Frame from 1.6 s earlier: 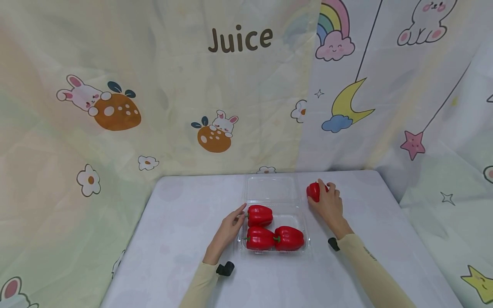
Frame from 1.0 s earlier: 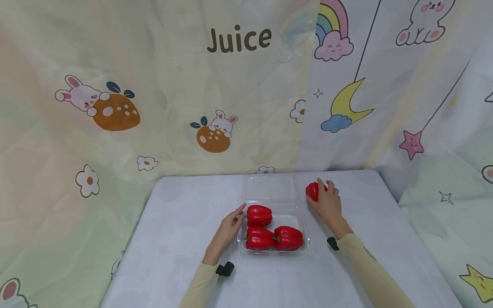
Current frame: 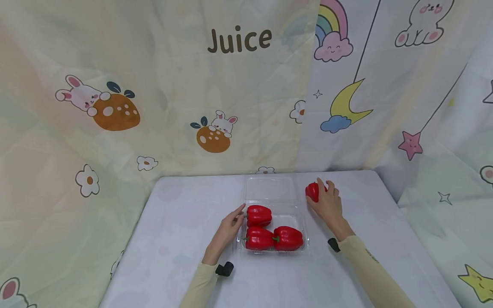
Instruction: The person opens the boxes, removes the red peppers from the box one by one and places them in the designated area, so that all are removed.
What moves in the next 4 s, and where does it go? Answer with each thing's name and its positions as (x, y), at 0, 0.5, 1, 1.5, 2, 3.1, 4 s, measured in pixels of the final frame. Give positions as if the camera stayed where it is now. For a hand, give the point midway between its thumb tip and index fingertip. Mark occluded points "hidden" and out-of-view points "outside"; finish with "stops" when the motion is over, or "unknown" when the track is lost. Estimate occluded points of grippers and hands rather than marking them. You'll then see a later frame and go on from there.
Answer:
right hand: (317, 190) (316, 191) (313, 193) (313, 194) (311, 198) (302, 207) (285, 237)

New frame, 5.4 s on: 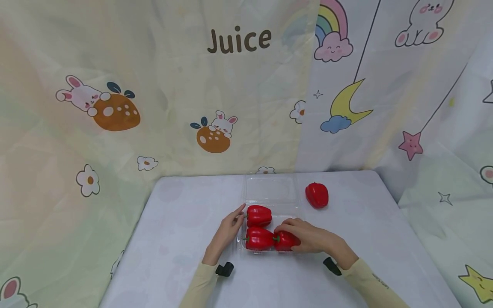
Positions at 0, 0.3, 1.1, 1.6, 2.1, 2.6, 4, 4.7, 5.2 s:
red bell pepper: (288, 239) (288, 239) (288, 239) (288, 238) (289, 238) (289, 236) (287, 230) (290, 228) (292, 227)
right hand: (286, 246) (286, 245) (287, 245) (287, 244) (288, 243) (288, 241) (286, 232) (290, 229) (292, 228)

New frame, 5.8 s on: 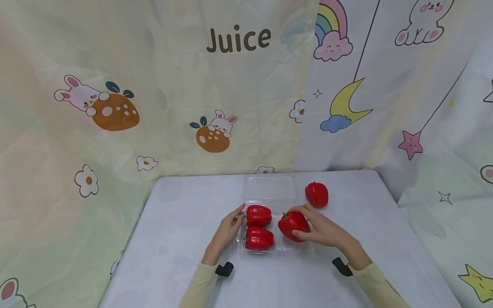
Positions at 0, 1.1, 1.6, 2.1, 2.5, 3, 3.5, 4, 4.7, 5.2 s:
red bell pepper: (294, 226) (300, 223) (304, 223) (308, 220) (314, 217) (324, 210) (331, 206) (336, 200) (341, 198) (343, 196)
right hand: (294, 227) (301, 224) (305, 223) (311, 221) (316, 218) (327, 210) (334, 205) (339, 199) (344, 196) (347, 194)

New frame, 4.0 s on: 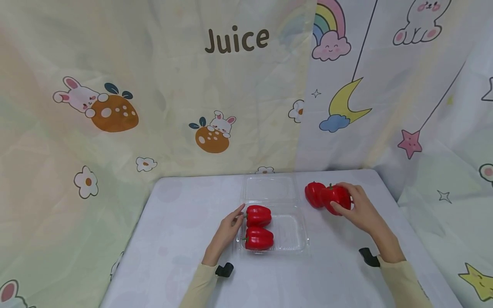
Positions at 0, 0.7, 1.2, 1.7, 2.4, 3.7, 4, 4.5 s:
right hand: (338, 199) (344, 196) (347, 194) (348, 190) (344, 190) (339, 189) stops

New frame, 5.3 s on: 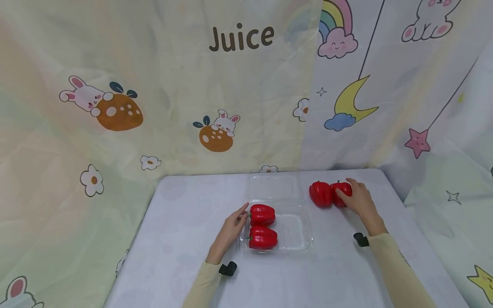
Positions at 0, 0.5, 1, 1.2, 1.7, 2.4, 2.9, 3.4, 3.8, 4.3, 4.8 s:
right hand: (347, 187) (346, 188) (344, 187) (343, 187) (339, 186) (332, 185) (327, 186) (321, 190) (314, 194) (302, 195) (295, 198)

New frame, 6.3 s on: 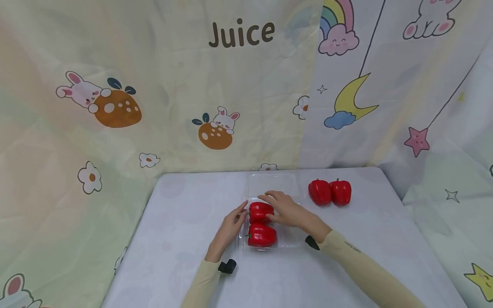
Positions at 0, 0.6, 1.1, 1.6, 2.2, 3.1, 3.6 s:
right hand: (265, 210) (261, 220) stops

